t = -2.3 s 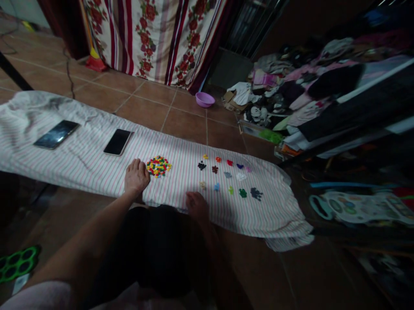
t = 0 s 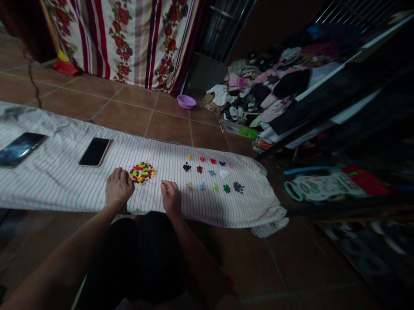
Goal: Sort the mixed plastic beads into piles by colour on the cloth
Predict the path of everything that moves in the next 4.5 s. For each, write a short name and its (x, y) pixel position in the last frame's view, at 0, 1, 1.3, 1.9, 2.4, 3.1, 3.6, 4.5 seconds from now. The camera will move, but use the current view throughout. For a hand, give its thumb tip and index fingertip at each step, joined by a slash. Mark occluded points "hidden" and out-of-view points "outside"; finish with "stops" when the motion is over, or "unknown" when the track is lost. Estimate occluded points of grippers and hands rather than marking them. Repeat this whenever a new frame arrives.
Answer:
green plastic bead: (162, 183) (232, 190) (230, 192) (229, 192) hidden hidden hidden hidden
right hand: (164, 185)/(161, 183) (234, 194)/(232, 190) (231, 195)/(230, 191) (231, 196)/(230, 191) (214, 194)/(213, 191) (153, 183)/(150, 177) (151, 178)/(152, 177) (159, 178)/(158, 177)

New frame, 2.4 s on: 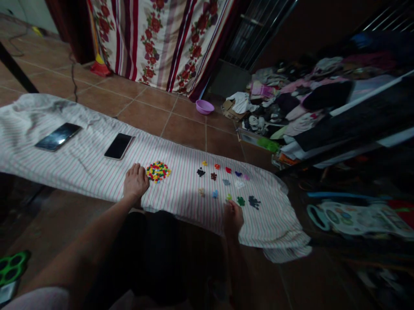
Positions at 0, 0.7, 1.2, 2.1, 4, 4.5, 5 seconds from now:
red plastic bead: hidden hidden hidden (170, 177) (231, 174) hidden hidden
right hand: (228, 205)/(226, 202) (167, 183)/(164, 177) (165, 179)/(166, 178) (173, 179)/(172, 179) (236, 176)/(233, 174) (181, 176)/(176, 173) (167, 177)/(165, 173)

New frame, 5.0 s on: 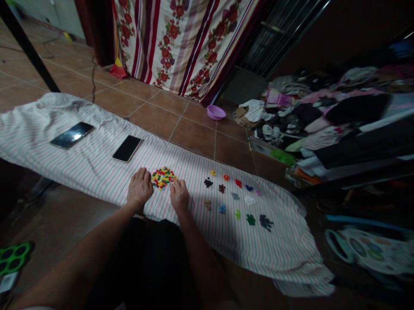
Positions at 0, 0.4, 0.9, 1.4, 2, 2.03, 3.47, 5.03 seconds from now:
red plastic bead: hidden hidden hidden (172, 181) (175, 180) (175, 179) (189, 189) hidden
right hand: (173, 185)/(171, 180) (173, 184)/(171, 183) (172, 184)/(171, 182) (173, 184)/(173, 181) (176, 183)/(174, 180) (176, 182)/(174, 180) (193, 193)/(193, 190) unknown

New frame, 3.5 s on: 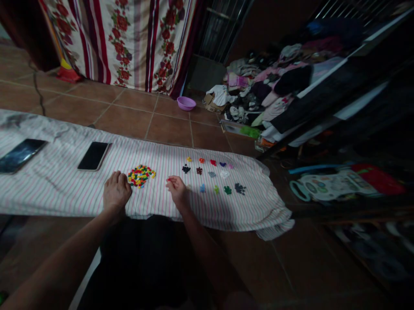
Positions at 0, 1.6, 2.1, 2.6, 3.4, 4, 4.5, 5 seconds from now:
red plastic bead: (168, 180) hidden (217, 164) hidden hidden hidden hidden hidden

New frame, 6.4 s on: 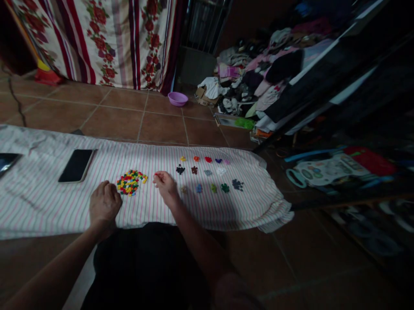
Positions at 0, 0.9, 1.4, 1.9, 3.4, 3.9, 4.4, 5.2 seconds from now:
red plastic bead: (155, 174) (211, 162) (211, 162) hidden hidden hidden hidden hidden
right hand: (155, 177)/(154, 175) (212, 165)/(210, 162) (214, 165)/(211, 163) (215, 165)/(212, 162) (197, 281)/(195, 262) (194, 261)/(193, 246) (213, 191)/(208, 188) (212, 168)/(206, 166)

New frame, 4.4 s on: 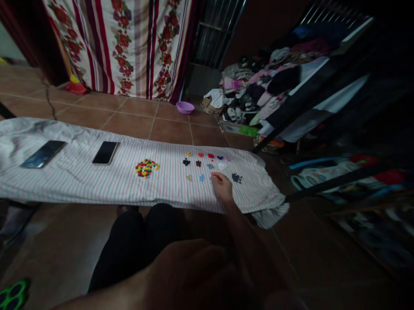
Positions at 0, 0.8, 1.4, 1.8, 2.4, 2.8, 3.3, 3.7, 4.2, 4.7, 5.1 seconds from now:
orange plastic bead: hidden hidden hidden hidden hidden (158, 164) (162, 164) (176, 158) (202, 155) stops
right hand: (214, 177)/(211, 175) (215, 163)/(210, 162) (183, 161)/(179, 161) (161, 166)/(157, 165) (159, 168)/(156, 167) (159, 167)/(157, 166) (164, 167)/(162, 164) (177, 160)/(174, 158) (203, 155)/(201, 154) stops

